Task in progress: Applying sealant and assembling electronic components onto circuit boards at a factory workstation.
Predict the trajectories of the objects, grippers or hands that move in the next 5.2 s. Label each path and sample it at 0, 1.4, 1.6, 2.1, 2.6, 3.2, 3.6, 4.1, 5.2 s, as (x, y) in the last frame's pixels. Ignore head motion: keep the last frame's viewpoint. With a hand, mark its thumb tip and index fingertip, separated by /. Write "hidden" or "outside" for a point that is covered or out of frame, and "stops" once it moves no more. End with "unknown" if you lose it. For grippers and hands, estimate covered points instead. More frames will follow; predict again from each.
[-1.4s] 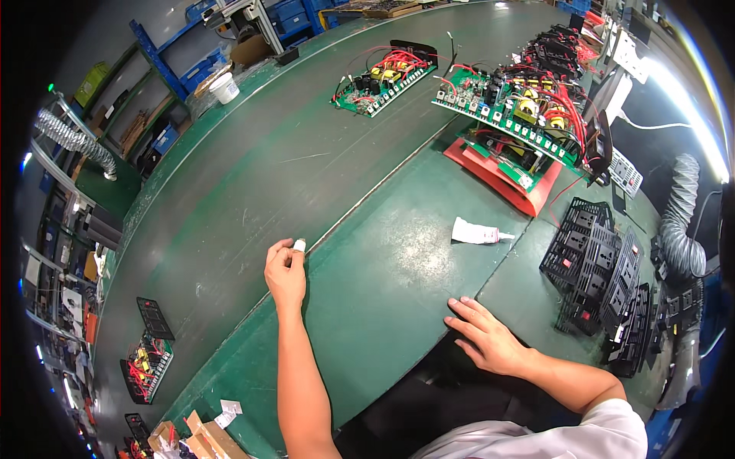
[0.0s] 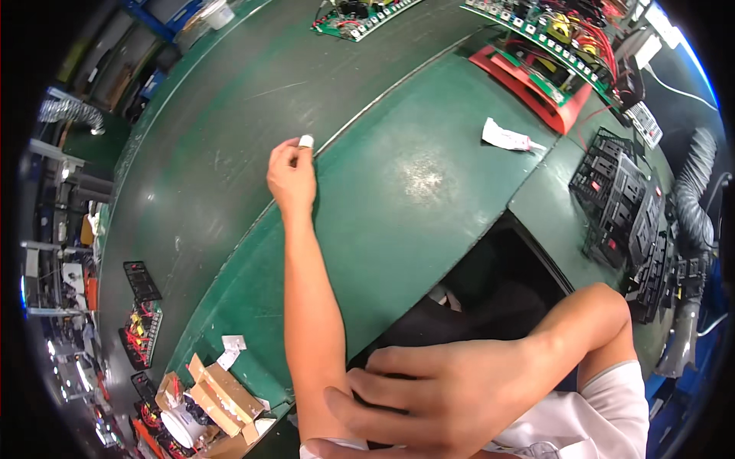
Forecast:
green circuit board with red wires: (362, 14) (362, 14) (362, 14) (362, 14) (362, 14) outside (333, 11) (311, 20) (304, 206)
left hand: (305, 144)/(304, 153) (302, 146)/(304, 158) (310, 141)/(312, 152) (304, 142)/(305, 154) (305, 147)/(307, 161) (319, 45)/(319, 36) (314, 23)/(317, 13) (279, 32)/(273, 22) (189, 200)/(193, 207)
right hand: (408, 457)/outside (412, 296)/(354, 277) (472, 329)/(427, 310) (461, 325)/(444, 296) (425, 194)/(410, 176) (426, 202)/(417, 190) (422, 207)/(411, 192) (425, 203)/(409, 185) (434, 217)/(440, 170)

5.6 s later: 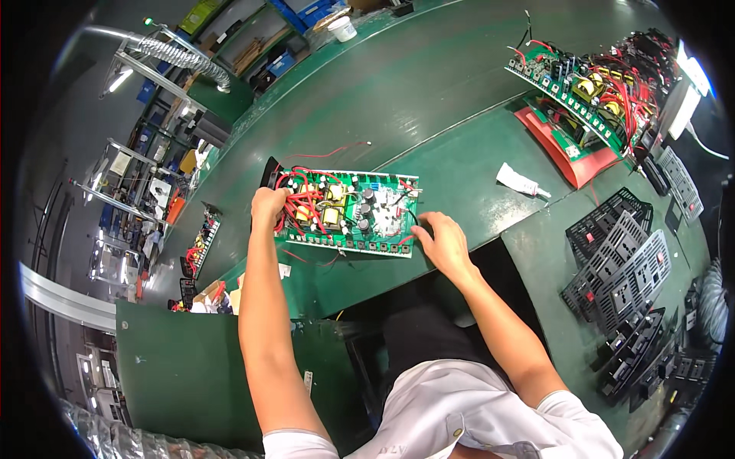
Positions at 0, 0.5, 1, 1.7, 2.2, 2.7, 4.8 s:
green circuit board with red wires: (343, 212) (348, 205) (369, 205) (377, 219) (376, 221) (379, 211) (384, 209)
left hand: (284, 192)/(281, 204) (292, 191)/(294, 202) (309, 190)/(307, 198) (320, 213)/(318, 224) (304, 188)/(295, 179) (318, 212)/(313, 200) (239, 212)/(212, 220)
right hand: (413, 230)/(421, 219) (439, 187)/(442, 187) (366, 251)/(366, 232) (409, 281)/(410, 273) (433, 257)/(442, 251) (443, 238)/(452, 234) (442, 271)/(443, 263)

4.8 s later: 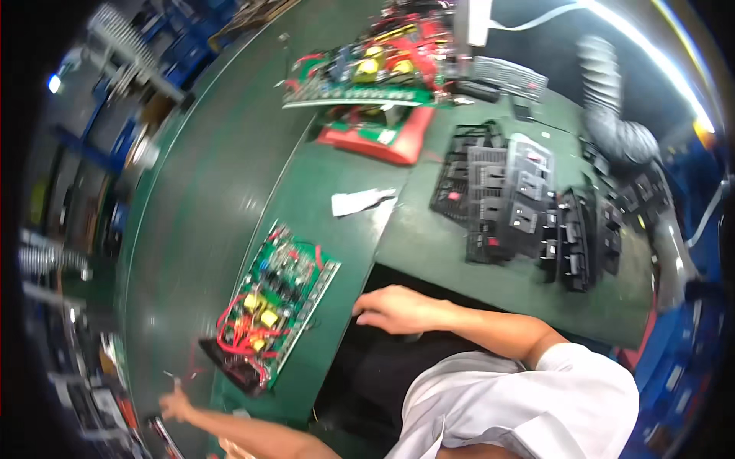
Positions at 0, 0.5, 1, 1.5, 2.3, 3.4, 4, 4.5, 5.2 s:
green circuit board with red wires: (273, 308) (273, 308) (273, 308) (273, 308) (273, 308) (273, 308) (284, 311) (282, 321) (282, 321)
black plastic socket panel: (526, 195) (539, 185) (542, 146) (543, 105) (269, 225) (304, 262) (318, 205) (322, 210) (311, 216)
left hand: (174, 378)/(160, 400) (150, 293)/(129, 280) (292, 356)/(292, 339) (280, 325)/(275, 293) (223, 252)/(223, 239) (214, 321)/(192, 302) (232, 363)/(201, 342) (262, 276)/(253, 249) (285, 247)/(285, 234)
right hand: (362, 322)/(358, 314) (503, 267)/(510, 195) (581, 213)/(565, 182) (568, 162)/(565, 126) (306, 352)/(283, 336) (318, 257)/(327, 252) (331, 202)/(335, 209) (328, 199)/(321, 198) (315, 219)/(306, 205)

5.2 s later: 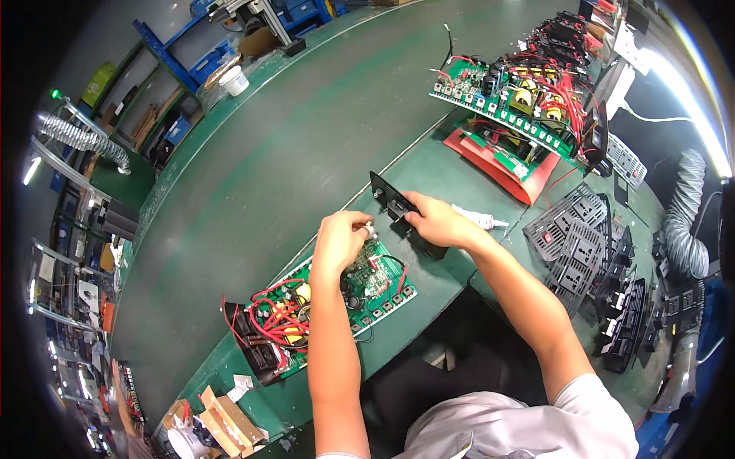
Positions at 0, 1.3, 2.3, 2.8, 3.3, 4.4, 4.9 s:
black plastic socket panel: (402, 212) (387, 213) (393, 219) (400, 215) (386, 217) hidden (386, 213)
left hand: (365, 232)/(368, 219) (369, 227)/(371, 215) (366, 245)/(367, 223) (494, 373)/(506, 347) (420, 289)/(414, 285) (370, 229)/(372, 218) (370, 228)/(372, 215)
right hand: (408, 217)/(401, 198) (398, 222)/(385, 198) (403, 229)/(390, 199) (406, 217)/(393, 192) (396, 227)/(384, 200) unknown

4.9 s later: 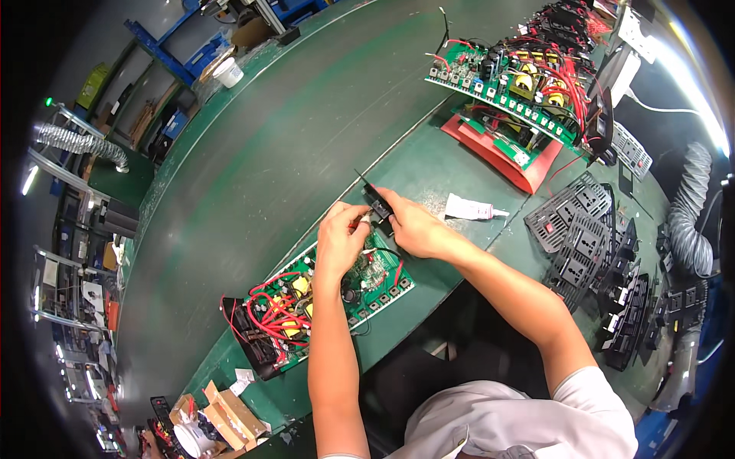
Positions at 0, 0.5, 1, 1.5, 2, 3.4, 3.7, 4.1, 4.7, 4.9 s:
left hand: (364, 223)/(366, 209) (368, 225)/(368, 213) (367, 224)/(367, 212) (365, 225)/(365, 212) (367, 227)/(367, 216) (361, 233)/(362, 215) (364, 237)/(367, 222) (367, 243)/(375, 226) (362, 247)/(374, 224) (374, 237)/(378, 224)

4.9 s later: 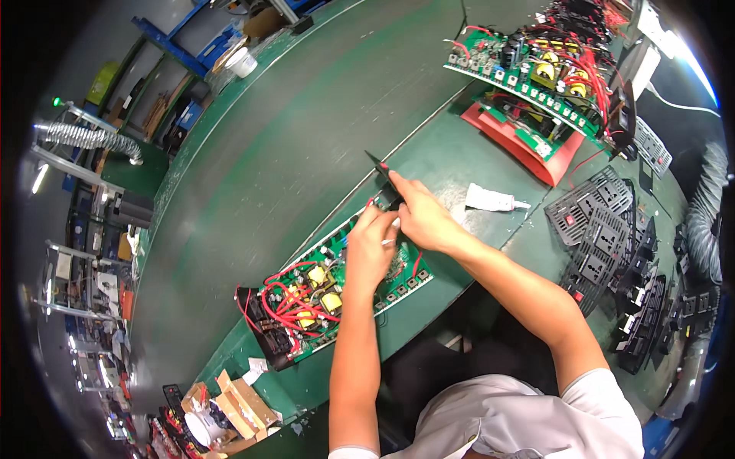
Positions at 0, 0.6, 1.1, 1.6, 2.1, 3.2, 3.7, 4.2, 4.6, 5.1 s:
black plastic socket panel: (390, 187) (397, 193) (408, 201) (406, 201) (405, 203) (419, 212) (409, 203) stops
left hand: (391, 227)/(396, 213) (406, 253)/(402, 235) (412, 261)/(402, 238) (402, 255)/(393, 227) (399, 254)/(391, 246) (426, 253)/(418, 236) (406, 258)/(402, 245) (390, 258)/(388, 247) (370, 269)/(367, 237) (373, 242)/(371, 219)
right hand: (403, 205)/(393, 172) (405, 206)/(397, 174) (422, 236)/(420, 194) (431, 229)/(420, 197) (436, 230)/(419, 199) (444, 220)/(427, 194) (430, 235)/(425, 200) (422, 255)/(412, 244) (421, 250)/(416, 241) (421, 253)/(418, 244)

